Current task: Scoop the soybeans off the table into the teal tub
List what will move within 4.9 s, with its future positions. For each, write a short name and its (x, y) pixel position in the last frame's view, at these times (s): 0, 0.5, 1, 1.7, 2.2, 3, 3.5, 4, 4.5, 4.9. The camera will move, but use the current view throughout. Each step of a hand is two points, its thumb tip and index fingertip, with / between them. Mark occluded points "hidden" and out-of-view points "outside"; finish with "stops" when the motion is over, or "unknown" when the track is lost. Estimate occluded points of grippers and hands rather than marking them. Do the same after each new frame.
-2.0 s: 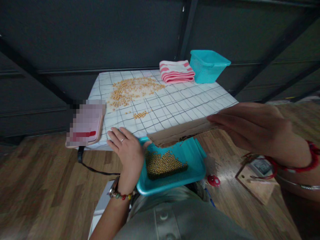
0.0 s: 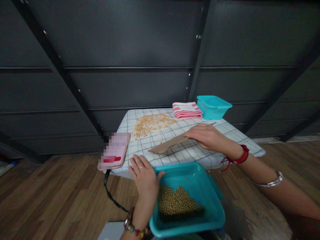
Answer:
brown cardboard strip: (179, 139) (177, 139) (183, 144) (191, 149) (189, 145) (196, 160) (201, 158) (186, 129) (183, 134) (185, 136)
right hand: (194, 136)/(184, 138) (190, 135)/(180, 137) (200, 140)/(188, 141) (209, 143)/(197, 147) (204, 141)/(196, 142) (213, 154)/(205, 154) (220, 153)/(211, 153) (197, 127)/(190, 126) (194, 131)/(184, 131) (197, 133)/(187, 133)

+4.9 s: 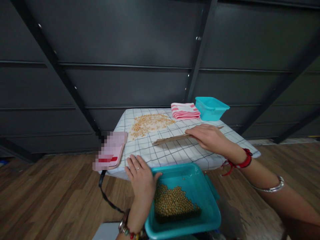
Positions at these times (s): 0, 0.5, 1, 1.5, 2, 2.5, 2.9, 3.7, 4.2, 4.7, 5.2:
brown cardboard strip: (183, 137) (185, 145) (197, 160) (199, 159) (191, 145) (179, 141) (182, 147) (177, 132) (173, 128) (176, 128) (177, 128)
left hand: (156, 170)/(138, 156) (158, 170)/(138, 155) (156, 167)/(139, 156) (156, 170)/(139, 155) (158, 170)/(138, 155) (156, 169)/(138, 156) (154, 170)/(138, 155) (153, 171)/(138, 157) (154, 170)/(140, 156) (157, 169)/(144, 154) (158, 168)/(145, 153)
right hand: (195, 134)/(185, 134) (200, 142)/(191, 143) (215, 159)/(204, 158) (218, 156)/(207, 156) (207, 145)/(197, 144) (193, 141)/(183, 140) (189, 152)/(182, 151) (188, 131)/(178, 132) (184, 131)/(174, 131) (186, 131)/(176, 130) (186, 131)/(177, 131)

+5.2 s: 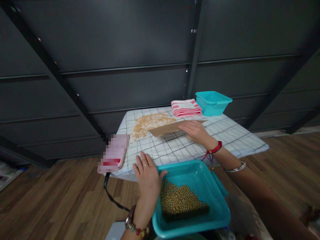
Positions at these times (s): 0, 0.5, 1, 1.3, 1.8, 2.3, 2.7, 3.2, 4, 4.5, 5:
brown cardboard strip: (176, 127) (186, 122) (180, 115) (174, 113) (172, 129) (165, 126) (167, 127) (169, 128) (164, 125) (165, 128) (160, 134)
right hand: (186, 129)/(176, 129) (201, 122)/(190, 120) (189, 116)/(181, 113) (181, 114)/(175, 112) (182, 128)/(173, 128) (171, 127)/(165, 129) (173, 130)/(166, 132) (174, 132)/(168, 133) (173, 124)/(164, 125) (176, 127)/(167, 128) (173, 131)/(164, 134)

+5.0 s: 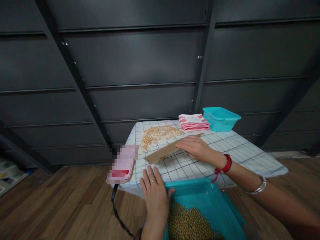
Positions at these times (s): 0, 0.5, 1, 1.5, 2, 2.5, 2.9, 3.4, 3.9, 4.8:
brown cardboard strip: (171, 148) (177, 151) (177, 152) (186, 150) (189, 156) (198, 161) (200, 156) (200, 168) (208, 178) (217, 183)
right hand: (184, 146)/(176, 148) (194, 146)/(184, 148) (191, 147)/(183, 149) (202, 144)/(193, 148) (205, 149)/(195, 153) (215, 155)/(204, 158) (213, 152)/(205, 153) (215, 163)/(210, 165) (227, 176)/(219, 176) (243, 180)/(228, 178)

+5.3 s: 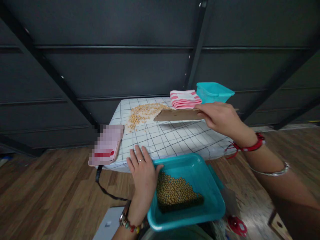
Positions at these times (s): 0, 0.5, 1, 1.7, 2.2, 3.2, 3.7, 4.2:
brown cardboard strip: (189, 115) (161, 104) (168, 104) (169, 107) (179, 103) (161, 96) (168, 95) (167, 108)
left hand: (157, 162)/(143, 146) (152, 163)/(142, 148) stops
right hand: (200, 114)/(193, 112) (172, 104)/(163, 102) (177, 106)/(168, 103) (178, 108)/(169, 105) (189, 105)/(180, 100) (158, 101)/(159, 94) (153, 99)/(156, 92) (145, 112)/(147, 106)

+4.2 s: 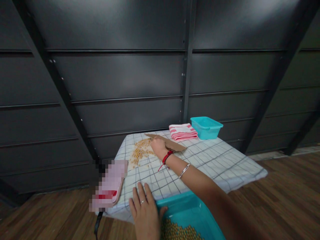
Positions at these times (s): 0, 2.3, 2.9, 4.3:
brown cardboard strip: (167, 143) (159, 136) (176, 140) (176, 151)
right hand: (148, 147)/(150, 142) (145, 142)/(146, 135) (180, 142)/(173, 139) (187, 150)/(178, 151)

